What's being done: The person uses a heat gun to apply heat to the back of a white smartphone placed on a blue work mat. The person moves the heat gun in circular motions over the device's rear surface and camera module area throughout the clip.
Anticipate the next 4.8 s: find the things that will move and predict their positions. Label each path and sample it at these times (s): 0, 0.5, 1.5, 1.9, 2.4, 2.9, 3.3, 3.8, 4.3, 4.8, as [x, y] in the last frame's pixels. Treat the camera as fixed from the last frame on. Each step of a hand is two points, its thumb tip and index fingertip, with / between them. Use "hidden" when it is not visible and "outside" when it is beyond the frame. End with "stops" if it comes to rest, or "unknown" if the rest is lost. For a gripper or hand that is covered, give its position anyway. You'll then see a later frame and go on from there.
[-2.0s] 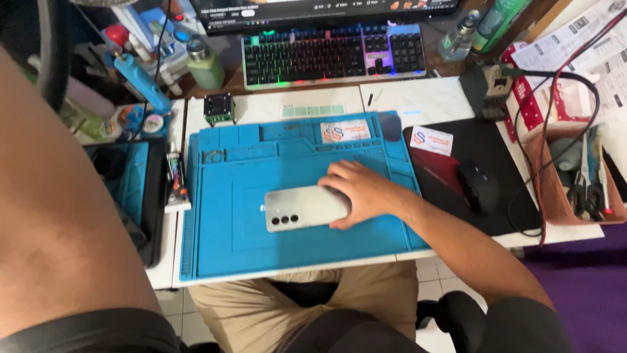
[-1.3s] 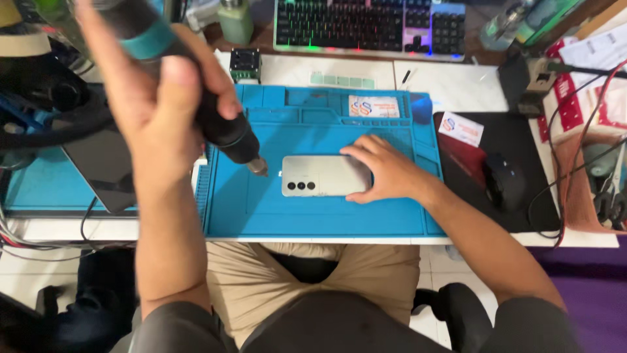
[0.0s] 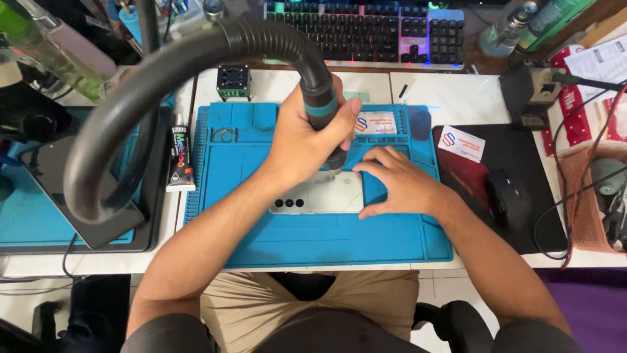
black and teal heat gun with hose: [325, 123] [227, 130] [352, 128] [270, 120] [367, 125] [312, 125] [357, 137] [344, 136] [363, 152] [352, 132]
left hand: [354, 105]/[337, 106] [252, 102]/[237, 105] [386, 121]/[370, 116] [305, 100]/[287, 103] [400, 118]/[386, 110] [347, 108]/[329, 110] [391, 126]/[373, 127] [382, 130]/[362, 131] [397, 148]/[381, 142] [386, 125]/[370, 122]
right hand: [365, 219]/[356, 172] [363, 218]/[358, 172] [416, 112]/[430, 100] [422, 109]/[427, 101] [420, 113]/[421, 104] [416, 116]/[418, 106] stops

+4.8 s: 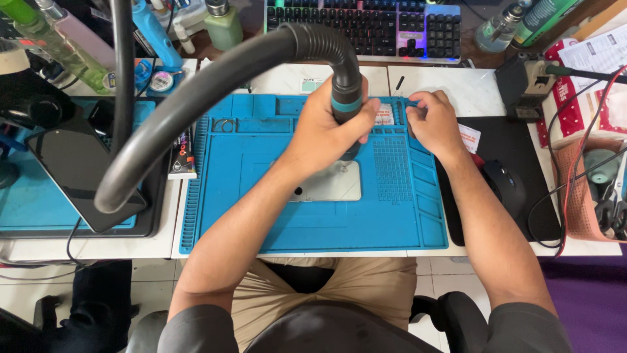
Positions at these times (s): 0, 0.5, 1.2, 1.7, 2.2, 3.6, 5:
black and teal heat gun with hose: [347, 115] [372, 143] [365, 139] [364, 129] [365, 115] [369, 138] [311, 167]
blue plastic pry pick: [412, 117] [411, 118] [424, 103] [431, 97] [426, 97] [423, 94] [421, 95]
left hand: [379, 108]/[364, 105] [404, 144]/[389, 135] [397, 139]/[381, 133] [397, 130]/[381, 122] [400, 120]/[384, 117] [404, 137]/[387, 131] [344, 167]/[325, 164]
right hand: [411, 109]/[411, 100] [411, 110]/[411, 99] [422, 95]/[428, 85] [428, 99]/[428, 84] [425, 100]/[426, 86] [423, 100]/[419, 85] [423, 100]/[419, 86]

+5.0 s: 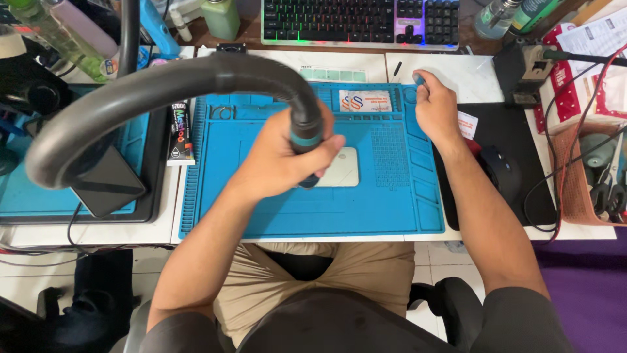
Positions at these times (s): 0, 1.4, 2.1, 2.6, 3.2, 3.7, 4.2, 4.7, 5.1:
black and teal heat gun with hose: [308, 146] [349, 147] [233, 114] [312, 91] [297, 98] [240, 95] [332, 89] [371, 119] [335, 147]
blue plastic pry pick: [419, 81] [429, 84] [414, 96] stops
left hand: [340, 146]/[322, 143] [384, 146]/[366, 144] [265, 100]/[249, 103] [342, 79]/[326, 79] [326, 86]/[311, 83] [266, 75]/[250, 77] [363, 76]/[347, 79] [405, 117]/[388, 116] [369, 151]/[352, 149]
right hand: [421, 86]/[417, 72] [431, 94]/[419, 70] [410, 97]/[406, 86] stops

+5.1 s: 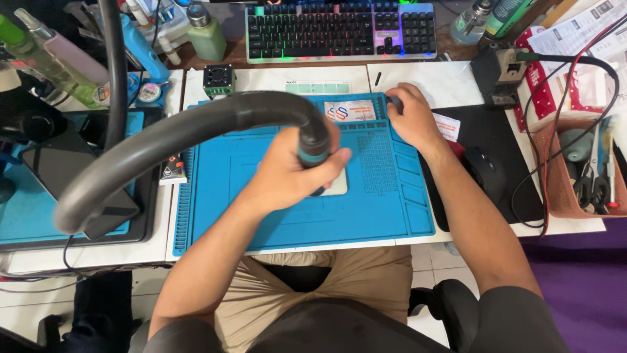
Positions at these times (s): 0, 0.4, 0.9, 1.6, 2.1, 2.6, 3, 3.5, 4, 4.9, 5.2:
white smartphone: [333, 182] [333, 182] [333, 182] [333, 182] [333, 182] [304, 172] [307, 178] stops
black and teal heat gun with hose: [315, 158] [231, 161] [242, 105] [319, 108] [213, 111] [278, 106] [336, 112] [271, 115] [224, 107] [360, 117] [272, 111]
left hand: [347, 160]/[330, 158] [262, 150]/[246, 152] [265, 86]/[251, 87] [348, 97]/[333, 99] [240, 89]/[223, 89] [306, 95]/[293, 94] [367, 105]/[356, 101] [303, 104]/[287, 105] [250, 105]/[235, 88] [388, 112]/[380, 100] [302, 105]/[286, 99]
right hand: [391, 106]/[389, 95] [390, 106]/[389, 95] [390, 105]/[389, 95] [386, 105]/[387, 90] [338, 205]/[326, 152] [356, 206]/[344, 160] [381, 123]/[380, 106] [384, 114]/[390, 111] [382, 117]/[386, 104] [387, 124]/[387, 106] [383, 119]/[387, 106]

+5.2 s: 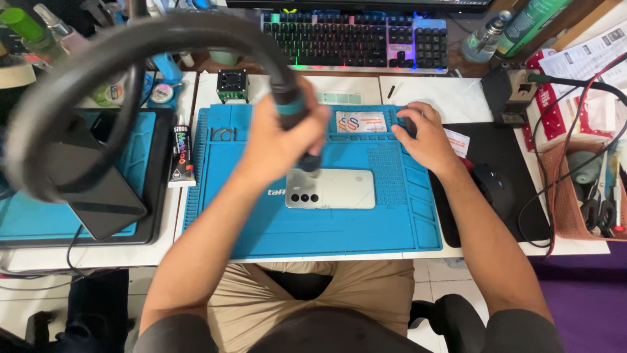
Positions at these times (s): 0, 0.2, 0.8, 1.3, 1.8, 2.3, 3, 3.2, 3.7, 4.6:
black and teal heat gun with hose: [296, 120] [236, 118] [343, 116] [380, 137] [330, 164] [252, 164] [318, 111] [358, 116] [378, 154] [348, 165]
left hand: [326, 115]/[311, 109] [265, 103]/[248, 100] [371, 111]/[359, 108] [413, 139]/[402, 130] [360, 169]/[345, 165] [282, 159]/[266, 155] [345, 105]/[332, 102] [384, 112]/[373, 108] [409, 159]/[399, 153] [377, 170]/[363, 163]
right hand: [395, 130]/[400, 117] [395, 130]/[400, 117] [395, 129]/[400, 116] [399, 134]/[401, 113] [386, 142]/[393, 118] [356, 212]/[348, 167] [386, 133]/[394, 118] [399, 128]/[408, 111] [401, 132]/[405, 112] [395, 130]/[403, 115]

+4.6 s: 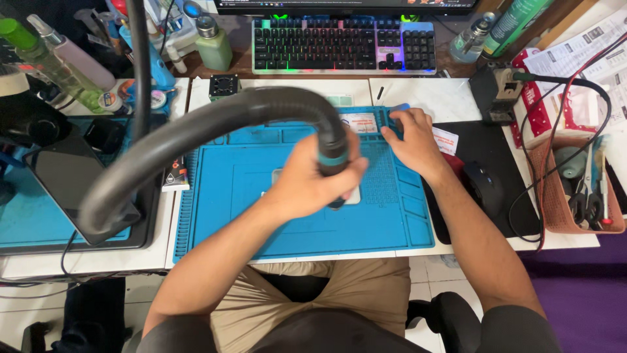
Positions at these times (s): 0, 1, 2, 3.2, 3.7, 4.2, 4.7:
black and teal heat gun with hose: [334, 165] [256, 118] [360, 147] [347, 139] [348, 133] [337, 124] [361, 149]
left hand: [362, 169]/[348, 162] [278, 107]/[263, 103] [390, 150]/[375, 150] [376, 137]/[361, 131] [382, 131]/[366, 132] [371, 125]/[355, 125] [389, 155]/[381, 148]

